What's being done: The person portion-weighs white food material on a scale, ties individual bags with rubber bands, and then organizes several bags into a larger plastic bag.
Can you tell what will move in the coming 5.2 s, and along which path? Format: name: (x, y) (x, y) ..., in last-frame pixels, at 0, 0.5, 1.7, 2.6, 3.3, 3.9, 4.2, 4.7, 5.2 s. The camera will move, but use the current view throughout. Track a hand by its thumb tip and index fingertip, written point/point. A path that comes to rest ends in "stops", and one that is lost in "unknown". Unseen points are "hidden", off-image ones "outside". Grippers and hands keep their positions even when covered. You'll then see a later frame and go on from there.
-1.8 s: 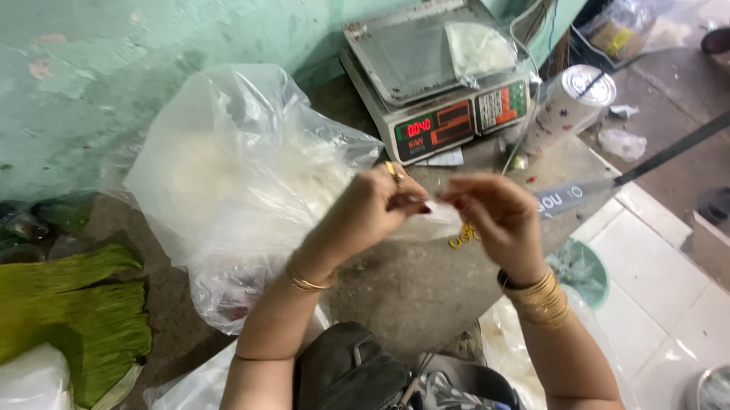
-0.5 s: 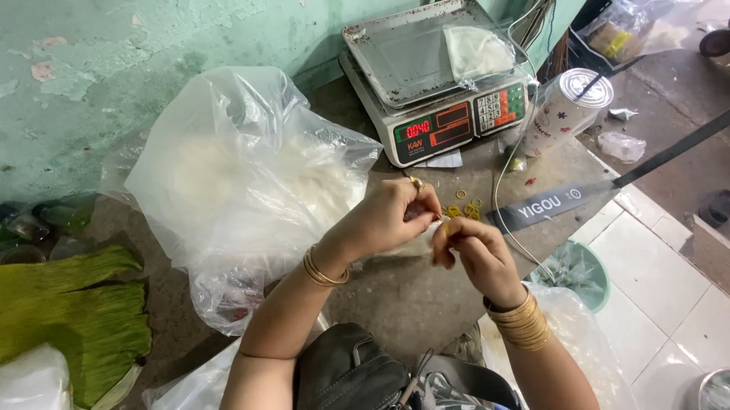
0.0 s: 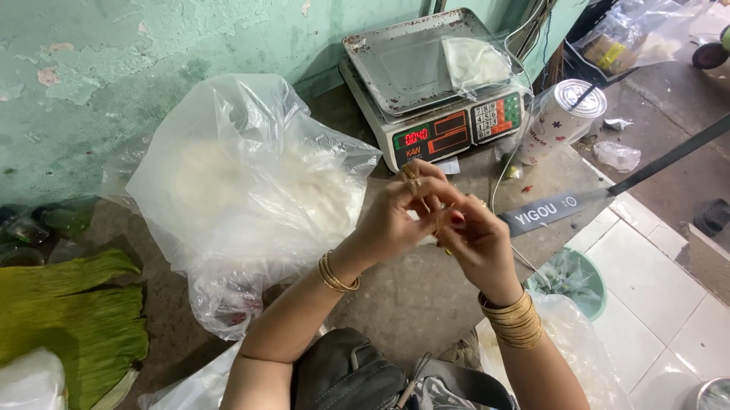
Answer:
small clear bag of white food: (420, 237) (413, 246) (409, 267) (554, 282) hidden hidden hidden hidden hidden
small clear bag of white food: (477, 65) (477, 65) (477, 65) (477, 65) (477, 65) (411, 251) (443, 231) (437, 241) (451, 234)
left hand: (457, 216)/(457, 195) (441, 207)/(465, 196) (451, 228)/(455, 217) (366, 152)/(368, 138) (340, 153)/(331, 137) (408, 206)/(386, 180) (406, 205)/(404, 195) (429, 216)/(429, 191) (421, 229)/(406, 226)
right hand: (438, 226)/(445, 199) (444, 231)/(452, 232) (461, 232)/(455, 239) (571, 298)/(578, 260) (500, 122)/(491, 104) (471, 175)/(449, 138) (480, 211)/(473, 205) (462, 199)/(451, 194) (469, 216)/(470, 212)

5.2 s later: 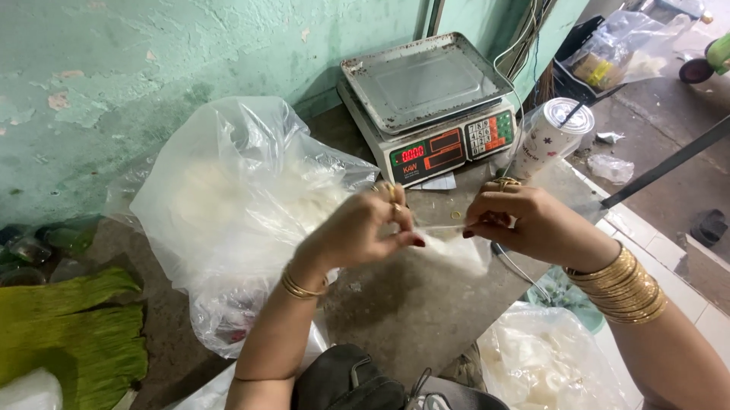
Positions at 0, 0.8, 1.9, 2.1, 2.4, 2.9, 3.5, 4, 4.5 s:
small clear bag of white food: (451, 251) (416, 246) (393, 239) (393, 246) (389, 255) (400, 266) (405, 268) (413, 266) (416, 257)
yellow rubber band: hidden hidden hidden hidden hidden hidden (453, 239) (435, 235) (438, 231)
left hand: (421, 246)/(406, 243) (415, 220)/(418, 216) (392, 213)/(398, 210) (394, 217)/(398, 216) (401, 228)/(399, 231) (417, 241)/(420, 238) (423, 244)/(424, 240) (429, 238)/(435, 228) (421, 235)/(427, 233)
right hand: (468, 232)/(469, 228) (438, 234)/(437, 224) (454, 241)/(453, 237) (455, 249)/(452, 241) (458, 251)/(454, 241) (466, 243)/(461, 235) (456, 240)/(451, 236) (441, 231)/(435, 231) (457, 240)/(445, 214)

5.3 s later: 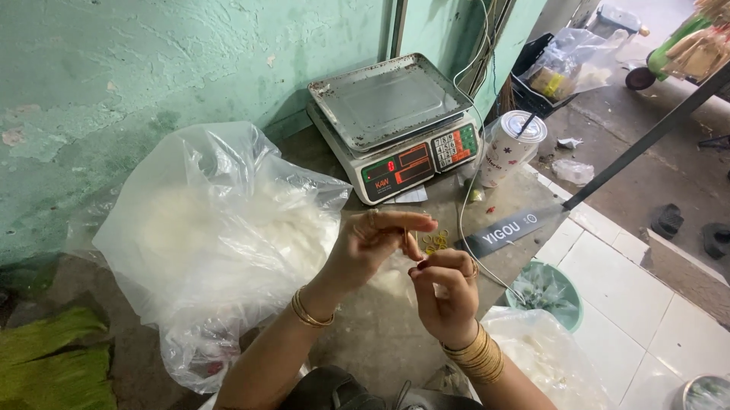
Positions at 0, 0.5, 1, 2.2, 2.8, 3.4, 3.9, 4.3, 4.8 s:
small clear bag of white food: (394, 279) (386, 302) (389, 283) (396, 259) (561, 306) hidden hidden hidden hidden
large plastic bag of white food sheets: (214, 237) (214, 237) (214, 237) (214, 237) (214, 237) (214, 237) (208, 268) (209, 250) (233, 277)
yellow rubber band: (415, 260) (424, 258) (428, 258) hidden (600, 271) hidden hidden hidden hidden
left hand: (408, 237)/(426, 224) (411, 264)/(424, 247) (414, 258)/(418, 254) (409, 237)/(412, 233) (223, 333)/(198, 307) (264, 244)/(245, 231) (109, 386)/(42, 329) (82, 320)/(121, 326) (114, 406)/(148, 387)
right hand: (421, 265)/(424, 269) (438, 267)/(431, 266) (449, 258)/(440, 223) (399, 283)/(424, 232) (563, 320)/(576, 302) (399, 250)/(393, 242) (245, 361)/(241, 356) (224, 318)/(190, 282) (369, 255)/(330, 240)

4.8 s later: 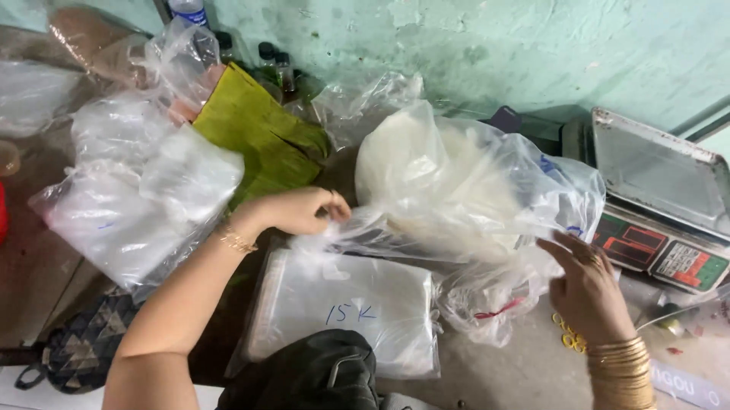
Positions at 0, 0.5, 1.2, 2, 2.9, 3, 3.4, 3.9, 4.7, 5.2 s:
large plastic bag of white food sheets: (462, 199) (485, 194) (468, 193) (474, 206) stops
pack of clear bags marked 15K: (344, 313) (344, 313) (344, 313) (349, 313) (351, 300) (353, 299) (353, 298) (349, 302) (347, 306) (342, 308)
left hand: (337, 208)/(350, 217) (354, 123)/(366, 133) (399, 139)/(407, 119) (421, 293)/(420, 287) (438, 346)/(425, 340) (439, 348)/(428, 340) (436, 344)/(423, 333) (441, 343)/(430, 333) (434, 302)/(415, 296) (421, 289)/(407, 288)
right hand: (560, 281)/(538, 239) (533, 185)/(571, 182) (484, 205)/(496, 199) (438, 289)/(434, 284) (448, 350)/(443, 350) (449, 351)/(445, 352) (444, 350)/(442, 351) (431, 354)/(439, 360) (425, 331)/(431, 340) (420, 331)/(430, 334)

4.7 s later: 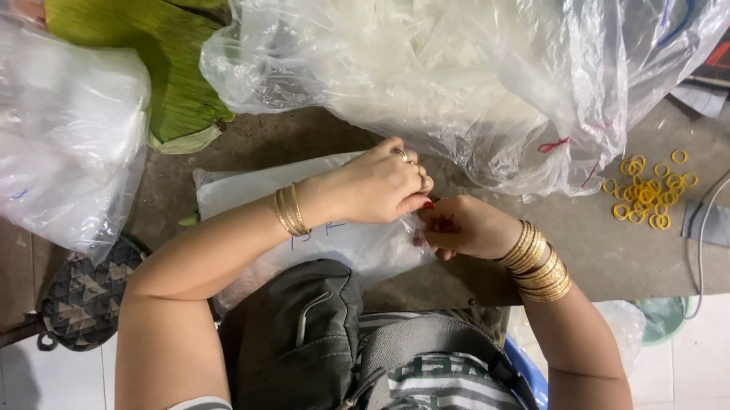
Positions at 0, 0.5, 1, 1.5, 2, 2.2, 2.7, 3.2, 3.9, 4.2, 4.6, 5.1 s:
pack of clear bags marked 15K: (322, 228) (316, 232) (314, 228) (309, 228) (274, 240) (273, 239) (269, 244) (275, 239) (269, 243) stops
clear plastic portion bag: hidden hidden (415, 222) (444, 207) (422, 190) (423, 187) (505, 176) (452, 240) (416, 200) (416, 196) (410, 205) (414, 224)
left hand: (429, 206)/(407, 197) (411, 189)/(397, 188) (405, 179)/(396, 178) (401, 173)/(388, 176) (385, 159)/(353, 172) (385, 155)/(355, 167) (387, 153)/(378, 165) (400, 183)/(412, 176) (411, 116)/(416, 111) (400, 127)/(385, 138) (402, 132)/(401, 138) (406, 171)/(413, 167)
right hand: (422, 239)/(432, 247) (418, 238)/(431, 240) (429, 227)/(436, 221) (475, 200)/(484, 198) (457, 174)/(454, 174) (463, 176)/(470, 169) (628, 170)/(628, 155) (455, 105)/(453, 91) (450, 114)/(453, 110) (431, 120)/(435, 121) (457, 34)/outside (434, 41)/outside

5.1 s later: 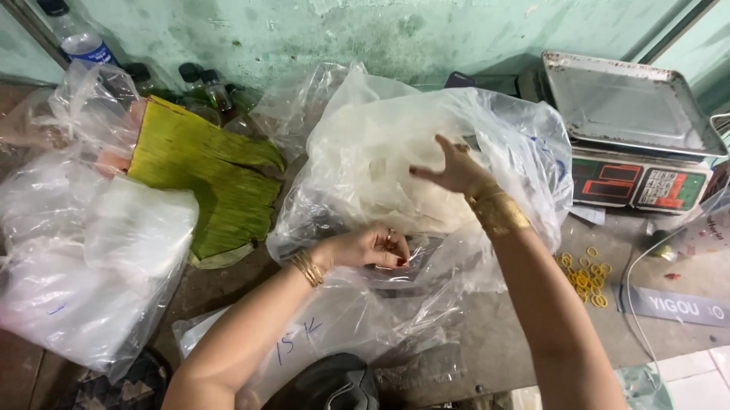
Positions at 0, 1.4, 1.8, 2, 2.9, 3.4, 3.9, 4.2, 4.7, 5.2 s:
clear plastic portion bag: (416, 305) (401, 270) (405, 271) (410, 273) (432, 311) (432, 313) (428, 309) (427, 299) (412, 303) (410, 311)
handful of white food sheets: hidden (424, 214) (415, 231) (420, 229) (434, 315) (435, 315) (428, 301) (427, 293) (408, 306) (405, 314)
handful of white food sheets: hidden hidden hidden hidden hidden (451, 182) (446, 208) (454, 195) (439, 241) (428, 288)
left hand: (406, 263)/(410, 260) (389, 215)/(390, 211) (393, 215)/(394, 211) (396, 217)/(400, 211) (419, 262)/(422, 258) (416, 262)/(418, 255) (416, 259)/(418, 254) (412, 247)/(415, 240) (419, 245)/(422, 237) (426, 261)/(428, 255)
right hand: (410, 181)/(434, 136) (417, 236)/(423, 198) (428, 237)/(454, 247) (428, 210)/(424, 206) (426, 202)/(442, 157) (450, 188)/(452, 170) (445, 224)/(457, 212) (468, 190)/(467, 192) (425, 267)/(425, 258) (453, 229)/(446, 232)

